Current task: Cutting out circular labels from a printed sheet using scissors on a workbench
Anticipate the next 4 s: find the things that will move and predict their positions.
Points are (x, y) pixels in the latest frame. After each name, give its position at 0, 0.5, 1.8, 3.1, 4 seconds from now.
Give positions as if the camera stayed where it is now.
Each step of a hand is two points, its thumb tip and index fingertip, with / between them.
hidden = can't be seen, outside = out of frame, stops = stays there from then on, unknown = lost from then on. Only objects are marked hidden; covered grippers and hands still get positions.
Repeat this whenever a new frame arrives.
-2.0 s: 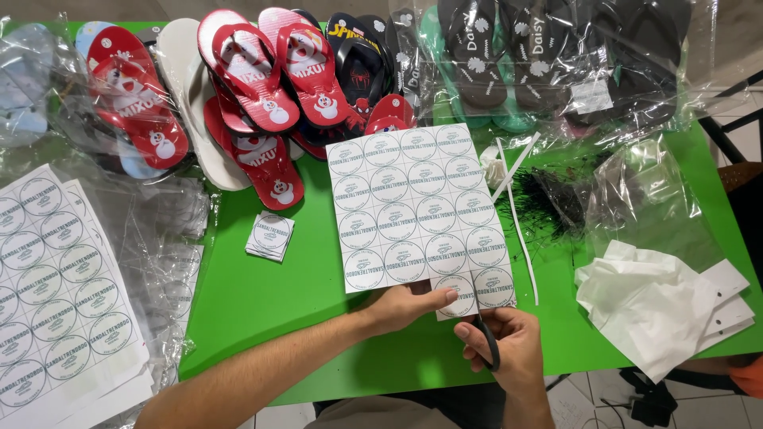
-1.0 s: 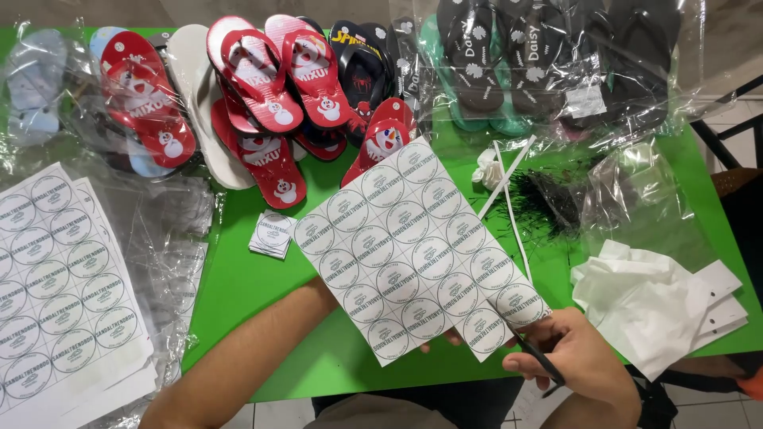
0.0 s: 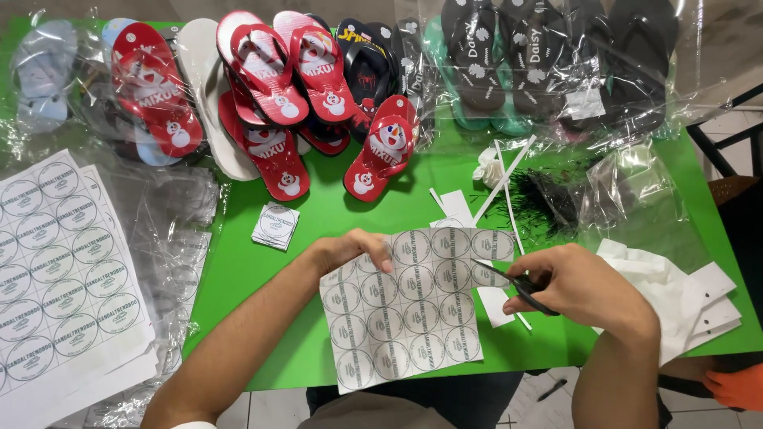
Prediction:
black-handled scissors: (519, 285) (532, 276) (496, 318) (499, 329) (494, 330)
left hand: (384, 268)/(411, 277) (403, 252)/(408, 262) (395, 245)/(418, 242) (389, 240)/(410, 239) (380, 242)/(387, 245)
right hand: (500, 312)/(506, 291) (515, 308)/(513, 272) (476, 333)/(499, 320) (463, 332)/(468, 309) (454, 337)/(459, 304)

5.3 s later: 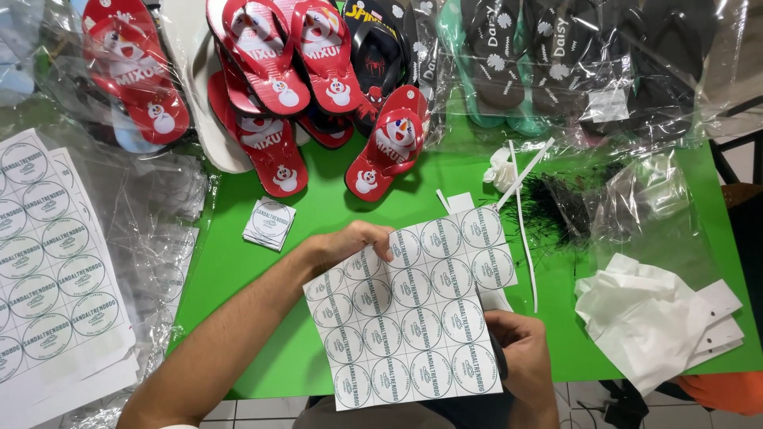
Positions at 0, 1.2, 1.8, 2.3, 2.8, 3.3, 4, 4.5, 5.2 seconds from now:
printed sheet of circular labels: (405, 312) (393, 330) (395, 334) (394, 336) stops
left hand: (384, 257)/(389, 254) (404, 281)/(395, 288) (404, 282)/(402, 292) (405, 285)/(402, 294) (406, 288)/(400, 297) (405, 289)/(402, 298) (408, 292)/(378, 291) (408, 291)/(397, 301) (408, 292)/(393, 303)

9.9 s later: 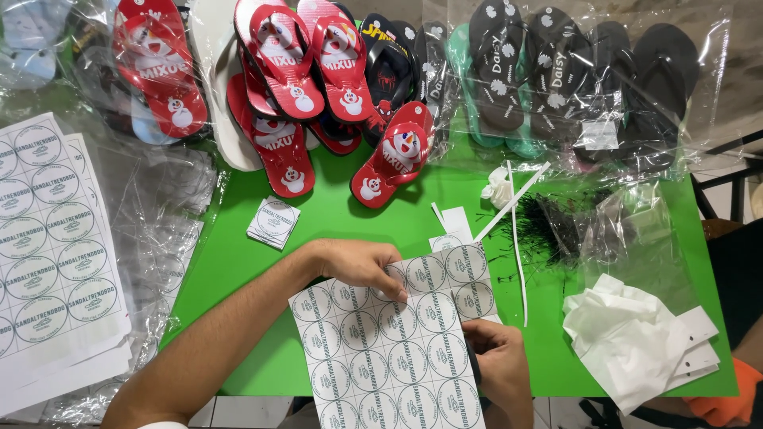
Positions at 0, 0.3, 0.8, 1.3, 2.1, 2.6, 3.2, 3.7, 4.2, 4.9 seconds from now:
printed sheet of circular labels: (385, 352) (385, 352) (386, 351) (386, 351) (384, 352) (383, 355) (387, 358) (382, 362) (382, 367) (386, 372)
left hand: (405, 299)/(405, 311) (405, 300)/(404, 311) (406, 299)/(403, 310) (406, 298)/(398, 310) (406, 298)/(401, 309) (405, 301)/(399, 311) (406, 304)/(398, 311) (405, 308)/(401, 312) (422, 304)/(393, 307) (429, 299)/(387, 294)

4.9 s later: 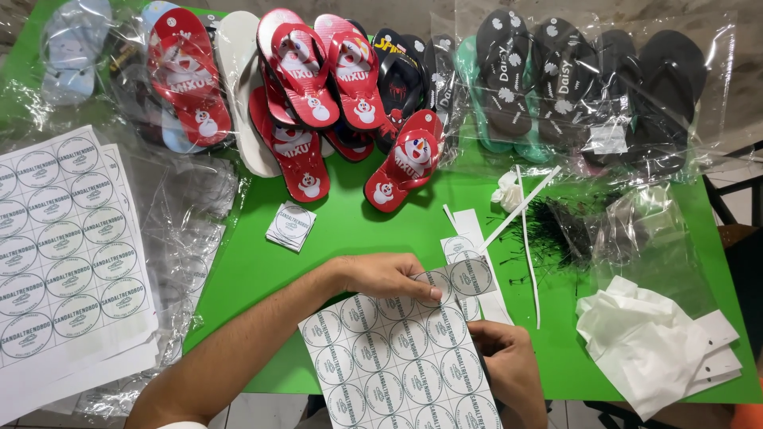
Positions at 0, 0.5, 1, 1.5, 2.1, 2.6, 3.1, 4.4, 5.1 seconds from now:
printed sheet of circular labels: (399, 368) (393, 370) (392, 370) (391, 370) (391, 370) (390, 370) (390, 370) (386, 372) (384, 372)
black-handled scissors: (478, 352) (474, 351) (471, 345) (470, 344) stops
left hand: (440, 297)/(399, 293) (439, 303)/(399, 298) (438, 304)/(397, 294) (437, 307)/(400, 306) (438, 306)/(400, 304) (438, 306)/(402, 310) (438, 308)/(402, 310) (440, 295)/(405, 301) (440, 298)/(402, 301)

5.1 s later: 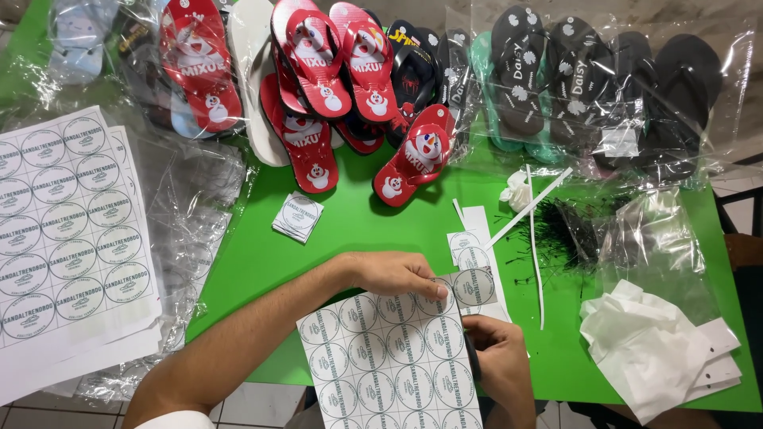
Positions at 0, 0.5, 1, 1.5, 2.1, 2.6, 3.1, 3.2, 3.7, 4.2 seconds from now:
left hand: (446, 295)/(407, 296) (446, 297)/(408, 301) (449, 298)/(412, 304) (450, 290)/(437, 314) (448, 293)/(427, 312) (448, 293)/(431, 314) (451, 292)/(435, 316) (450, 293)/(436, 315) (449, 294)/(441, 316) (451, 294)/(423, 312)

